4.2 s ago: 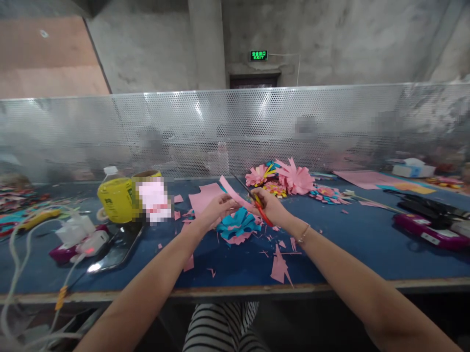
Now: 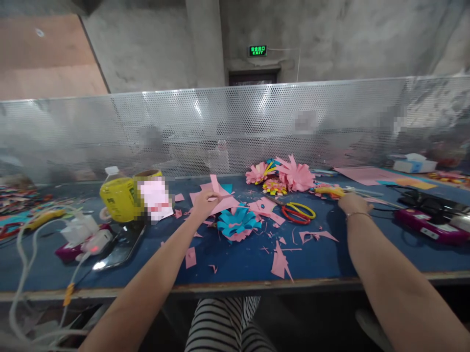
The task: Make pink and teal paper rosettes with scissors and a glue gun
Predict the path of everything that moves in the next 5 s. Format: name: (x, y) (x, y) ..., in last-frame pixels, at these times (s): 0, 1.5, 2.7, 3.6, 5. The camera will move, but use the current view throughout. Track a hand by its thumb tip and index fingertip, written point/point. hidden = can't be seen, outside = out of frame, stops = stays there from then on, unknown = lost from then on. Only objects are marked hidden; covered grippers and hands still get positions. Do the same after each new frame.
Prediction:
yellow glue gun: (334, 193) (269, 179) (268, 179) (270, 179) (265, 180)
pink paper strip: (216, 188) (240, 200) (238, 198) (234, 193) (234, 198)
left hand: (221, 197)/(221, 199) (237, 210)/(237, 208) (235, 208)/(235, 207) (231, 202)/(230, 194) (231, 201)/(230, 204)
right hand: (341, 199)/(343, 197) (272, 188)/(279, 181) (272, 190)/(277, 185) (271, 189)/(281, 181) (267, 190)/(273, 183)

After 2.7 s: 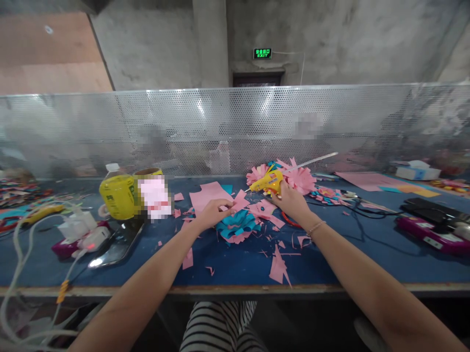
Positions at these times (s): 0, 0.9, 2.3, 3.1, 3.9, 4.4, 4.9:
yellow glue gun: (269, 182) (271, 181) (266, 182) (266, 181) (265, 181) (266, 183) (269, 202)
pink paper strip: (238, 199) (234, 195) (234, 199) (233, 198) (235, 199) (232, 195) (228, 192)
left hand: (235, 210)/(234, 209) (231, 204)/(230, 196) (231, 203)/(230, 206) (231, 201)/(229, 203) (233, 203)/(230, 206) (229, 199)/(227, 202) (228, 197)/(227, 200)
right hand: (273, 192)/(278, 188) (272, 192)/(282, 184) (267, 193)/(274, 186) (271, 192)/(275, 189) (270, 192)/(274, 189) (268, 195)/(275, 187) (265, 203)/(266, 201)

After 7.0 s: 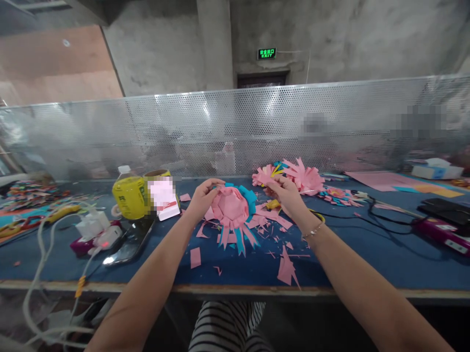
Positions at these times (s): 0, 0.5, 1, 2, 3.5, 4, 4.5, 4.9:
pink paper strip: (264, 177) (270, 181) (260, 190) (256, 201) hidden (253, 212) (246, 206) (245, 207)
pink and teal rosette with tails: (232, 206) (244, 212) (237, 193) (244, 211) (233, 220) (230, 226) stops
left hand: (220, 189)/(224, 185) (237, 211)/(240, 191) (233, 208)/(239, 211) (237, 208)/(239, 198) (232, 211)/(229, 208) (232, 217)/(236, 216) (235, 209)/(238, 197) (241, 209)/(243, 209)
right hand: (268, 183)/(269, 183) (270, 185)/(269, 182) (270, 196)/(257, 191) (259, 209)/(246, 202) unknown

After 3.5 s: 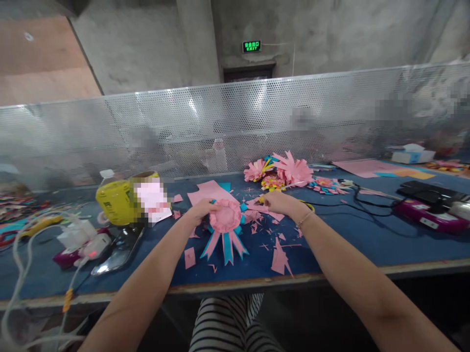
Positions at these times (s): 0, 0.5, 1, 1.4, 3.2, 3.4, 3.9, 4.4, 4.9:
yellow glue gun: (264, 199) (264, 199) (264, 199) (264, 199) (265, 171) (261, 173) stops
pink paper strip: hidden (245, 207) (238, 202) (236, 203) (229, 203) (231, 206) stops
left hand: (224, 208)/(221, 206) (225, 214)/(229, 212) (227, 206)/(230, 194) (233, 205)/(235, 205) (224, 204)/(227, 205) (227, 207)/(230, 208) stops

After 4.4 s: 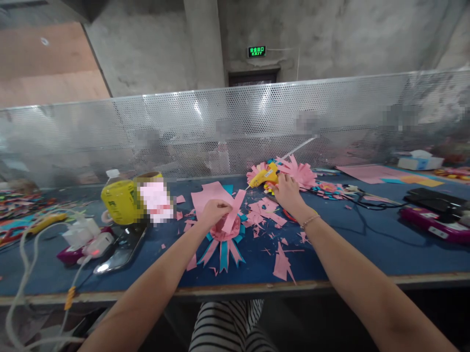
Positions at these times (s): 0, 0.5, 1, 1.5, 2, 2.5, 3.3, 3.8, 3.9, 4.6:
yellow glue gun: (264, 176) (264, 176) (270, 202) (279, 204) stops
pink paper strip: (234, 209) (235, 210) (229, 200) (234, 194) (229, 198) (235, 201) (241, 200) stops
left hand: (231, 210)/(233, 210) (232, 210)/(233, 210) (228, 200)/(227, 201) (234, 204)/(230, 203) (229, 199)/(228, 200) (230, 205)/(233, 203) (233, 202)/(233, 200) (239, 207)/(238, 210) stops
right hand: (272, 185)/(277, 176) (273, 185)/(277, 176) (269, 207)/(277, 198) (239, 216)/(232, 213) (235, 216)/(232, 219) (237, 207)/(241, 213) (240, 201)/(248, 203) (244, 196)/(248, 199) (244, 196)/(250, 199) (247, 194)/(251, 196)

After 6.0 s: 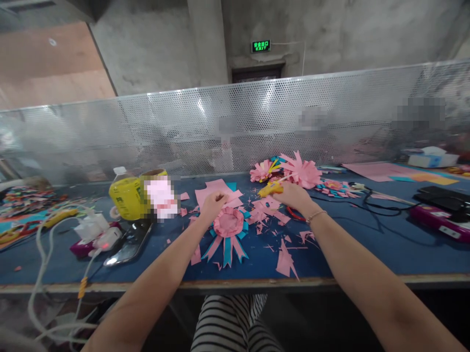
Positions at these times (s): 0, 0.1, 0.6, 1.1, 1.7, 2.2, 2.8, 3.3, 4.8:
yellow glue gun: (270, 185) (269, 184) (265, 183) (264, 182) (265, 183) (276, 201) (289, 202) stops
pink paper strip: (233, 197) (235, 198) (237, 198) (238, 200) (235, 197) (235, 191) (239, 191) (254, 183) (265, 173)
pink and teal rosette with tails: (228, 223) (228, 223) (228, 223) (228, 223) (228, 223) (228, 223) (228, 223) (229, 223) (245, 207)
left hand: (227, 197)/(226, 202) (229, 198)/(228, 202) (231, 198)/(229, 202) (232, 199)/(230, 202) (229, 197)/(228, 200) (231, 197)/(229, 199) (241, 204)/(238, 203) (233, 211)/(233, 203) (239, 210)/(240, 193)

